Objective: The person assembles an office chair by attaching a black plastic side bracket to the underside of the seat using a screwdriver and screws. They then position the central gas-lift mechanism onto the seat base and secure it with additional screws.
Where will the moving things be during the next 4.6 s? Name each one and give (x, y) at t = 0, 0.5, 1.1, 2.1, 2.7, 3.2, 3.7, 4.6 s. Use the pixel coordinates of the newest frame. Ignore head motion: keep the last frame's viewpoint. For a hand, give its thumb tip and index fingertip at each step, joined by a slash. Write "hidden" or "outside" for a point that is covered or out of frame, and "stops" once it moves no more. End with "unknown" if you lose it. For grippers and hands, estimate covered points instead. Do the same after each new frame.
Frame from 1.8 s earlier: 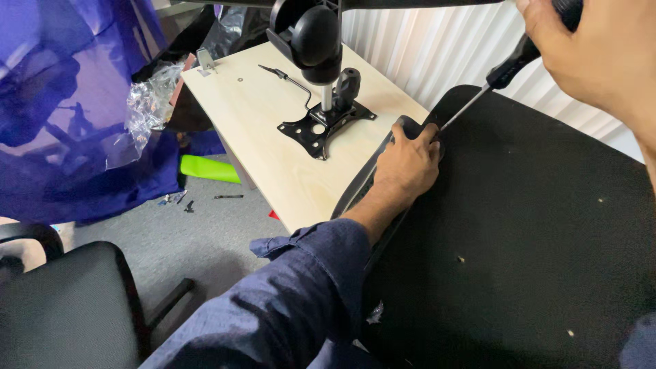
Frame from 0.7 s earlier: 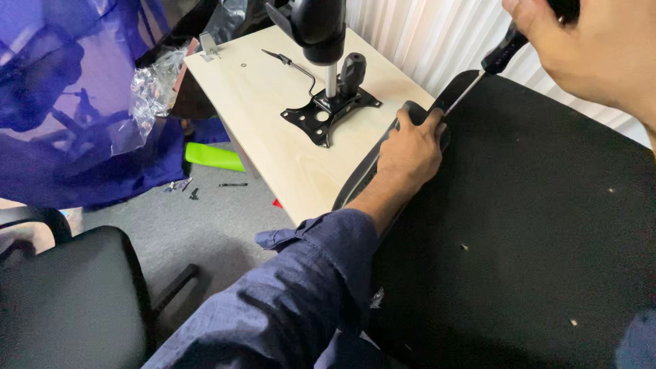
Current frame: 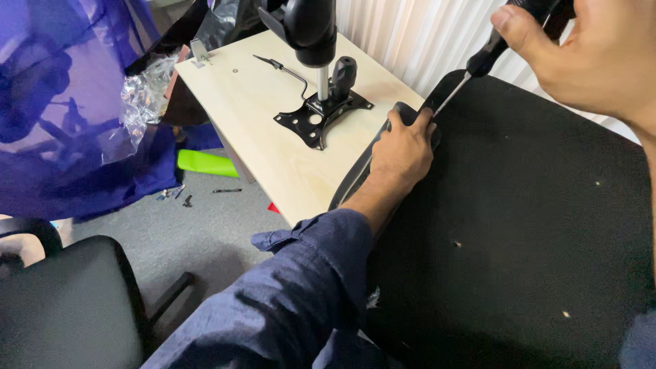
black-handled screwdriver: (484, 59) (480, 56) (486, 40) (506, 71) (509, 63) (504, 58) (514, 56) (494, 62)
left hand: (432, 126)/(429, 111) (432, 125)/(428, 111) (435, 127)/(428, 113) (435, 128)/(429, 118) (433, 129)/(429, 116) (433, 128)/(427, 115) (420, 141)/(413, 112) (419, 140)/(423, 117)
right hand: (509, 25)/(519, 21) (499, 20)/(500, 18) outside (513, 57)/(541, 10) (516, 29)/(540, 22) (522, 39)/(537, 4) (526, 36)/(553, 7) (498, 46)/(533, 5)

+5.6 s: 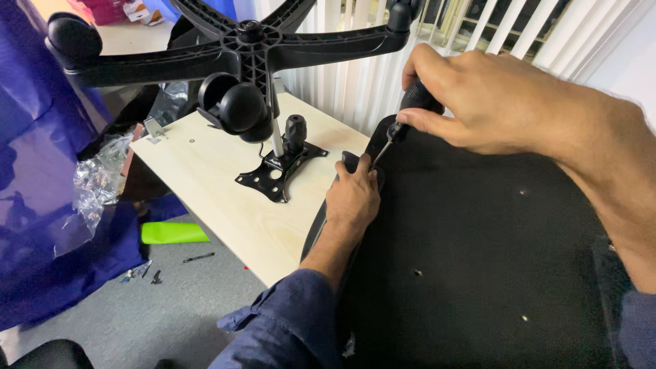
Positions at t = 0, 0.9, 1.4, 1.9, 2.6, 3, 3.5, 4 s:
black-handled screwdriver: (404, 121) (406, 115) (406, 116) (406, 115) (411, 120) (422, 125) (548, 245) (519, 267)
black plastic armrest bracket: (333, 225) (332, 229) (331, 232) (332, 230) (334, 226) (338, 225) (344, 243) (341, 248)
left hand: (374, 174)/(366, 159) (366, 181)/(367, 156) (365, 183)/(364, 162) (368, 184)/(364, 160) (364, 184)/(368, 157) (366, 185)/(368, 158) (390, 204)/(373, 164) (383, 202)/(369, 166)
right hand: (412, 118)/(428, 86) (406, 103)/(414, 68) (413, 102)/(418, 68) (405, 103)/(411, 69) (420, 111)/(429, 75) (424, 114)/(460, 82) (545, 259)/(593, 265) (514, 291)/(556, 276)

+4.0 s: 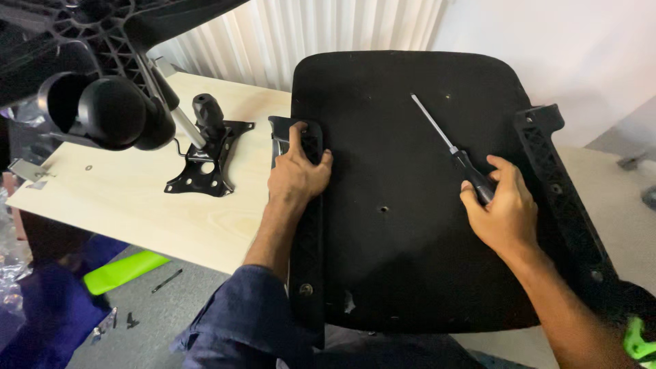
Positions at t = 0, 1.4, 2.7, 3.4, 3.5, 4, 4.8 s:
black plastic armrest bracket: (308, 215) (302, 185) (298, 173) (300, 160) (296, 155) (287, 165) (291, 164)
left hand: (328, 155)/(301, 126) (331, 152)/(296, 120) (319, 152)/(289, 142) (315, 168)/(283, 143) (305, 176)/(273, 151) (272, 211)/(259, 195) (274, 202)/(262, 198)
right hand: (466, 187)/(494, 159) (556, 291)/(555, 305) (502, 168)/(544, 176) (504, 163)/(554, 163) (504, 160)/(552, 148) (283, 174)/(286, 150) (288, 179)/(291, 161)

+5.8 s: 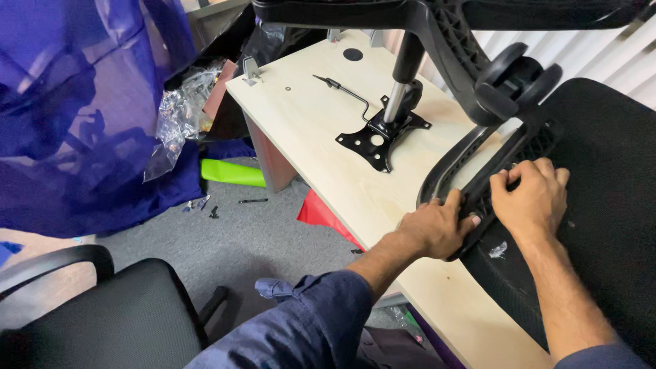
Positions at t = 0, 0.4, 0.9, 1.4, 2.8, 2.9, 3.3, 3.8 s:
black chair seat: (600, 220) outside stops
black plastic armrest bracket: (492, 179) (492, 193) (462, 225) (496, 208) stops
wheeled chair base with gas lift and mounting plate: (408, 62) (408, 62) (411, 68) (435, 78) (444, 60) (450, 52) outside outside
left hand: (477, 219)/(454, 199) (485, 228)/(446, 200) (476, 234)/(450, 223) (394, 164)/(383, 170) (423, 120)/(403, 104) (427, 107)/(414, 104) (456, 57)/(435, 30) (557, 45)/(527, 6)
right hand: (501, 173)/(511, 184) (462, 127)/(470, 134) (389, 90)/(428, 64) (432, 63)/(439, 59) outside outside outside outside

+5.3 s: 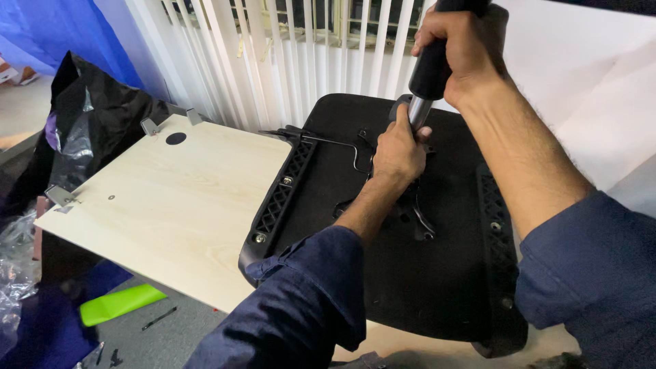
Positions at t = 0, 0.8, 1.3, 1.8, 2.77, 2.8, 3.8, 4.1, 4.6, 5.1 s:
wheeled chair base with gas lift and mounting plate: (435, 67) (425, 90) (415, 115) (412, 118) (412, 93) (413, 93) (422, 107) (421, 114) (416, 116) (416, 118)
left hand: (428, 128)/(409, 112) (359, 233)/(347, 198) (356, 228)/(342, 203) stops
right hand: (426, 37)/(432, 25) (414, 56)/(414, 58) (428, 75)/(419, 89) (421, 78)/(416, 87) (422, 63)/(417, 80) (422, 63)/(417, 80) (421, 228)/(448, 204) (407, 241)/(424, 220) (416, 242)/(422, 216) (415, 242)/(423, 215)

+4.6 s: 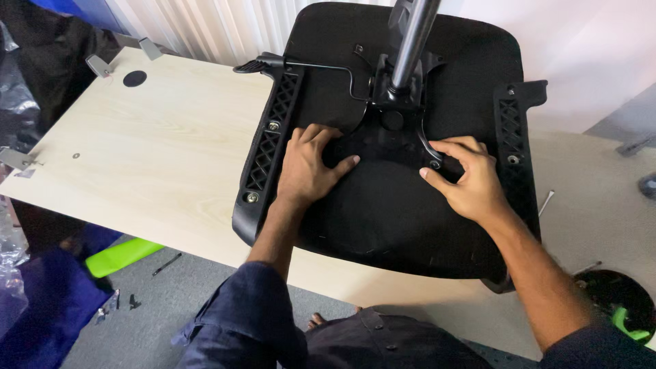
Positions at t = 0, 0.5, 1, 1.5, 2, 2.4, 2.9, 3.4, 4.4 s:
right hand: (422, 174)/(429, 145) (421, 174)/(430, 143) (432, 71)/(429, 73) (427, 68)/(422, 77) (420, 84)/(418, 69) (383, 118)/(413, 69) (381, 79)/(411, 73) (381, 78)/(403, 77) (427, 116)/(453, 87)

